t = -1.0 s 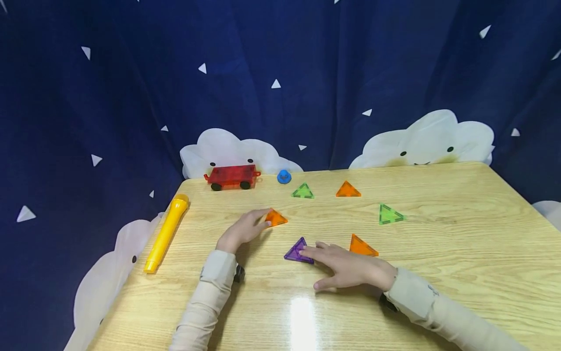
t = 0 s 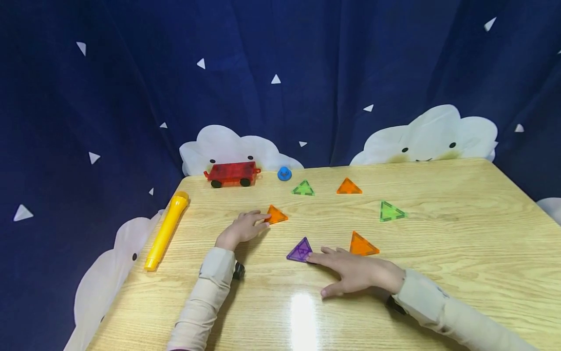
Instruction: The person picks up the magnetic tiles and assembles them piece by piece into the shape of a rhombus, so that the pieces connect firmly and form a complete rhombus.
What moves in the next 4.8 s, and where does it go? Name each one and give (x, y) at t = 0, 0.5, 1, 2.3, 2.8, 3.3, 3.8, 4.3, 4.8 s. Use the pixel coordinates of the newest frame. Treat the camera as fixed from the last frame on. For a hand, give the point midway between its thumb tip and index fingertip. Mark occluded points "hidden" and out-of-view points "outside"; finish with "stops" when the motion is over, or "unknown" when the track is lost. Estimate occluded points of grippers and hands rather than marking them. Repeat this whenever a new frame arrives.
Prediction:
purple triangle tile: (302, 252) (305, 260) (308, 266) (308, 268) (311, 271) (313, 271) stops
orange triangle tile: (275, 216) (275, 217) (275, 216) (276, 217) (275, 217) (275, 218) (275, 216) (275, 223) (277, 233)
right hand: (315, 274) (320, 282) (321, 285) (312, 268) (315, 267) (315, 268) (317, 268) (318, 269) (320, 271)

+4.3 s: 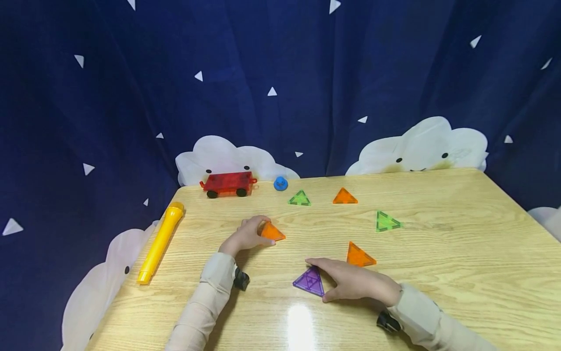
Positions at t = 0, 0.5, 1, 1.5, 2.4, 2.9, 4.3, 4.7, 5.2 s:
purple triangle tile: (310, 282) (313, 281) (314, 275) (312, 269) (306, 261) (304, 261) (304, 264) stops
orange triangle tile: (272, 232) (274, 243) (276, 248) (278, 257) (285, 263) stops
left hand: (276, 231) (279, 240) (281, 244) (283, 254) (291, 259) stops
right hand: (315, 279) (317, 282) (317, 279) (315, 270) (308, 261) (308, 260) (310, 265) (310, 264) (308, 260)

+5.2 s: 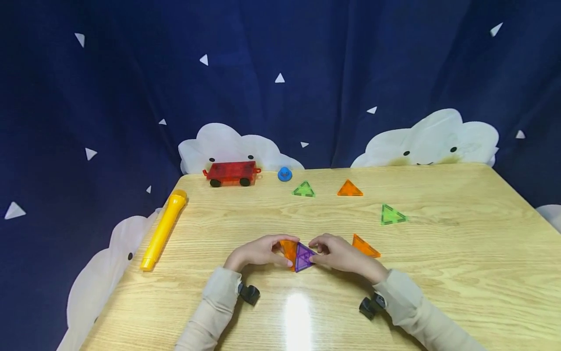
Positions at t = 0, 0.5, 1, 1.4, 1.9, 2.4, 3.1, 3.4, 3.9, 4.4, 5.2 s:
green triangle tile: (304, 190) (304, 190) (304, 190) (304, 190) (305, 190) (306, 199) (310, 209) (311, 213) (312, 217) (314, 217) (317, 222)
right hand: (312, 253) (312, 228) (308, 212) (307, 206) (307, 206) (311, 213) (315, 226) (318, 230) (320, 228) (315, 214) (318, 220)

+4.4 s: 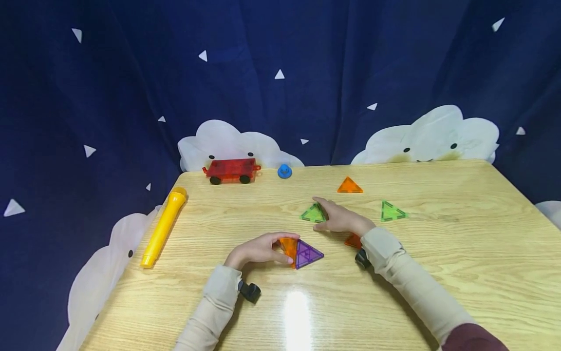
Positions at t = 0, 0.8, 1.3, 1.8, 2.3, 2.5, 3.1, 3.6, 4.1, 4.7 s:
green triangle tile: (314, 214) (317, 219) (318, 222) (318, 227) (316, 233) (316, 234) (314, 235) stops
right hand: (315, 212) (318, 217) (320, 222) (321, 227) (320, 233) (321, 234) (318, 237) (317, 229) stops

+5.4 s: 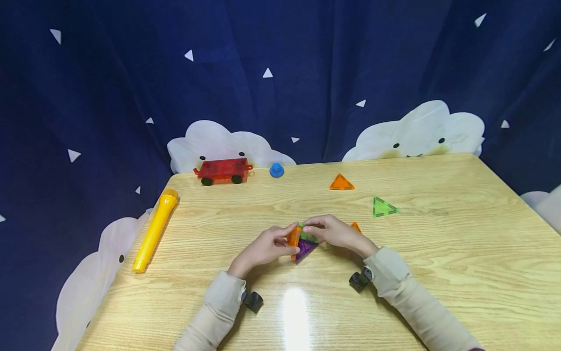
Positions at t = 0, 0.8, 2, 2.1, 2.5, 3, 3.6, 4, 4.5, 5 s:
purple triangle tile: (305, 250) (304, 245) (304, 244) (303, 242) (300, 233) (296, 223) stops
orange triangle tile: (295, 239) (292, 239) (292, 238) (291, 236) (288, 229) (284, 221) stops
green triangle tile: (307, 235) (302, 231) (299, 229) (298, 228) (294, 221) (292, 212) stops
orange triangle tile: (355, 227) (355, 227) (355, 227) (355, 227) (355, 227) (355, 227) (355, 227) (355, 227) (350, 238) (346, 243)
left hand: (301, 236) (300, 238) (299, 237) (298, 237) (293, 228) (290, 219) stops
right hand: (304, 228) (305, 232) (306, 229) (306, 229) (308, 227) (311, 225) (326, 217) (348, 229) (356, 248) (352, 260)

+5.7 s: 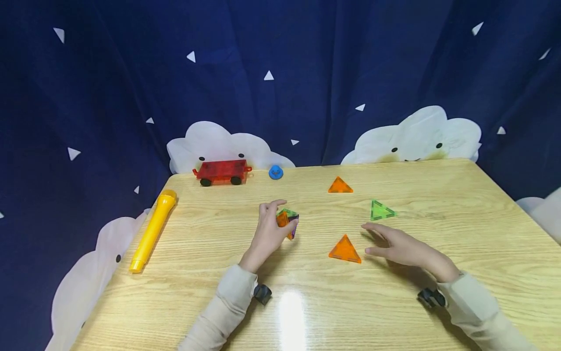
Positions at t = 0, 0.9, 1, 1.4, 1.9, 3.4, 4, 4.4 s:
orange triangle tile: (345, 251) (346, 251) (346, 251) (340, 254) (335, 259) (336, 256) (335, 252) (335, 251)
green triangle tile: (380, 212) (378, 210) (378, 211) (375, 220) (368, 230) (368, 230) (368, 233) (367, 236)
left hand: (296, 212) (341, 258) (340, 258) (333, 261) (328, 263) (345, 254) (345, 250) (344, 249)
right hand: (366, 236) (377, 222) (377, 223) (375, 234) (370, 243) (364, 231) (365, 235) (365, 238)

